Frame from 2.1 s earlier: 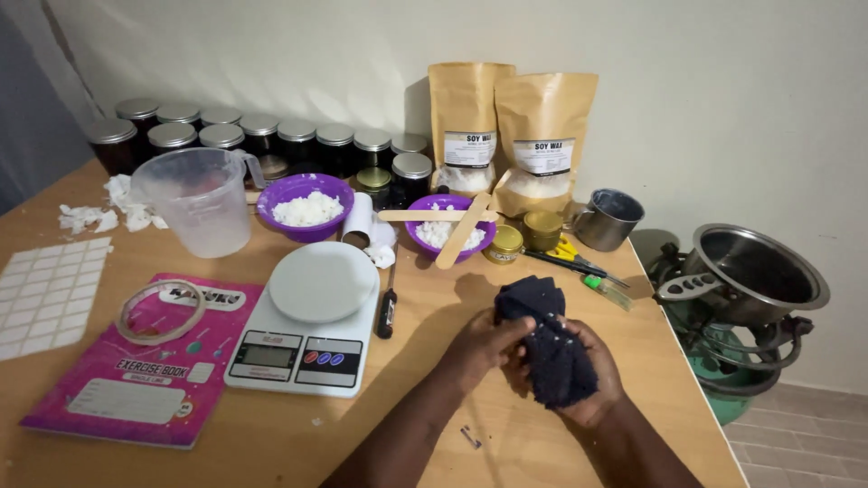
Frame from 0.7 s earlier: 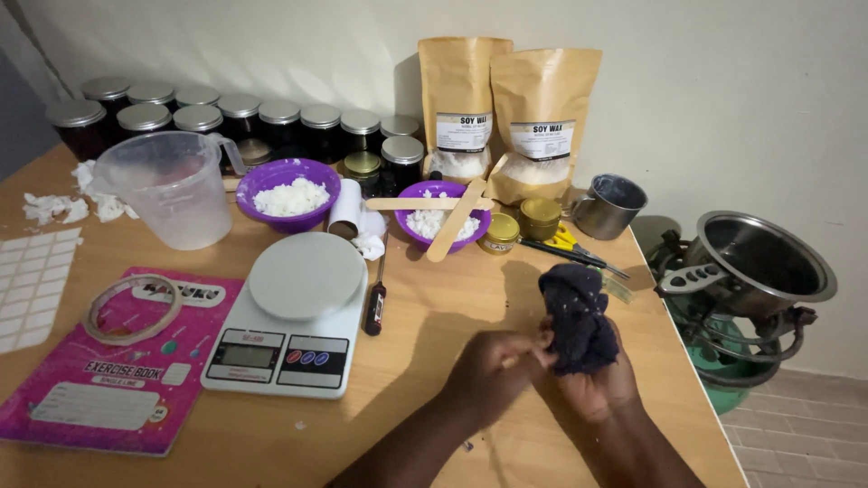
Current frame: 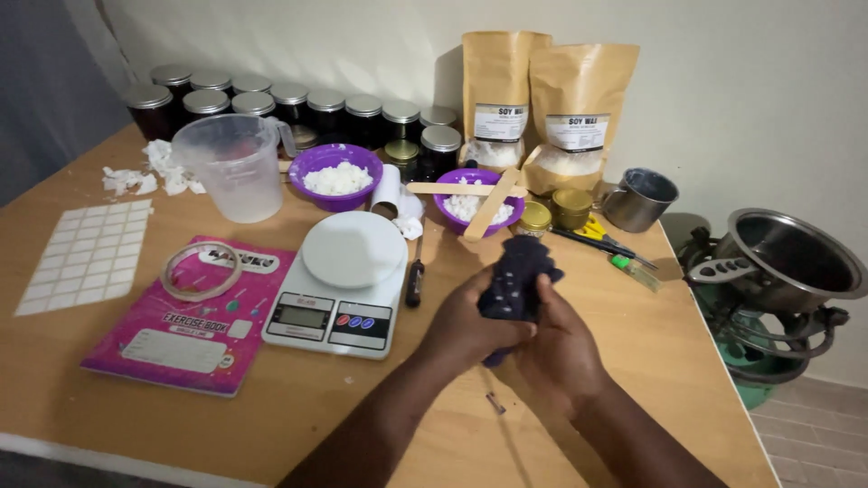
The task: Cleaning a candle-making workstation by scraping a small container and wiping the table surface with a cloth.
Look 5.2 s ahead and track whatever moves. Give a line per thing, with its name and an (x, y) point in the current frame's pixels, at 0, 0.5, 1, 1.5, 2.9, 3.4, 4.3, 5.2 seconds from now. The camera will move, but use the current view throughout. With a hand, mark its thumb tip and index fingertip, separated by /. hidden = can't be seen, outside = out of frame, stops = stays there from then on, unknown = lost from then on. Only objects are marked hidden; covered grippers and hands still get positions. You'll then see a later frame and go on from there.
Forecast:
dark navy cloth: (515, 291) (315, 288) (535, 307) (544, 292) (499, 405) (469, 359) (433, 250) (362, 341)
white digital kitchen scale: (342, 282) (342, 282) (348, 280) (351, 280) (612, 334) (595, 327) stops
black-handled probe thermometer: (415, 278) (415, 278) (415, 278) (415, 278) (415, 278) (378, 247) (305, 188) (238, 192)
crumpled white tissue: (408, 228) (408, 228) (408, 228) (408, 228) (408, 228) (408, 228) (311, 206) (248, 202)
left hand: (527, 330)/(522, 280) (326, 319)/(320, 300) (373, 315)/(301, 246) (352, 309)/(287, 268) (598, 327)/(569, 312) (451, 276)/(412, 250) (319, 214)/(315, 218) (254, 205)/(252, 224)
right hand: (543, 279)/(497, 272) (350, 301)/(347, 279) (538, 297)/(532, 290) (540, 318)/(553, 286) (478, 441)/(508, 375) (461, 401)/(493, 342) (425, 273)/(459, 243) (379, 382)/(374, 322)

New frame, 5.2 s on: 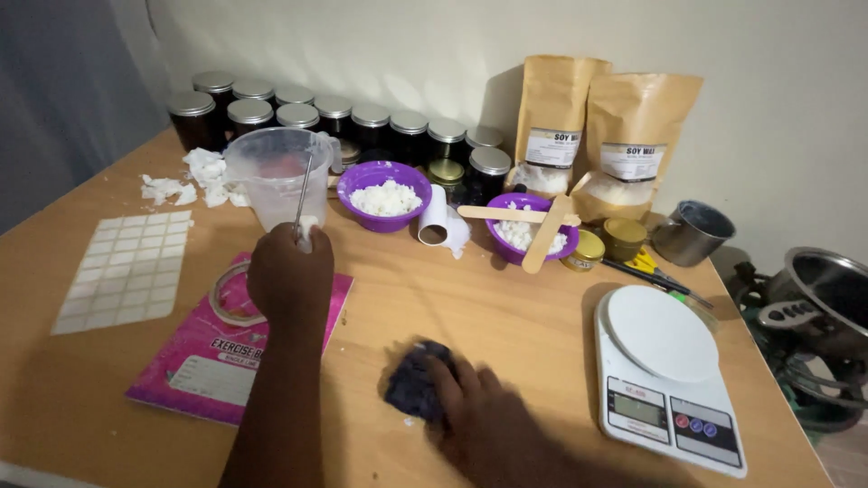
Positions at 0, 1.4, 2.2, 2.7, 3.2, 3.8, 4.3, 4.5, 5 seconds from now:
dark navy cloth: (418, 380) (352, 347) (345, 339) (343, 339) (377, 337) (358, 354) (359, 351) (371, 345) (333, 291)
black-handled probe thermometer: (301, 217) (460, 312) (431, 274) (463, 321) (492, 310) stops
crumpled white tissue: (308, 226) (486, 314) (517, 344) (520, 356) stops
pink exercise book: (224, 346) (224, 346) (224, 346) (224, 346) (224, 346) (224, 346) (245, 341) (261, 339) (227, 263)
thin roll of tape: (236, 294) (236, 294) (236, 294) (236, 294) (236, 294) (236, 294) (245, 279) (256, 270) (196, 202)
sheet of white labels: (125, 270) (125, 270) (125, 270) (125, 270) (125, 270) (125, 270) (148, 265) stops
left hand: (314, 230)/(310, 249) (484, 294)/(475, 298) (524, 329)/(497, 310) (459, 274)/(452, 266) (425, 272)/(400, 256) (246, 285)/(222, 273) (250, 307)/(199, 308) (258, 299)/(219, 306) (201, 230)/(223, 237)
right hand: (435, 426)/(432, 359) (366, 415)/(375, 391) (377, 409)/(374, 412) (388, 388)/(375, 385) (363, 409)/(370, 347) (359, 407)/(368, 335) (358, 404)/(373, 333) (359, 392)/(388, 326) (320, 331)/(324, 290)

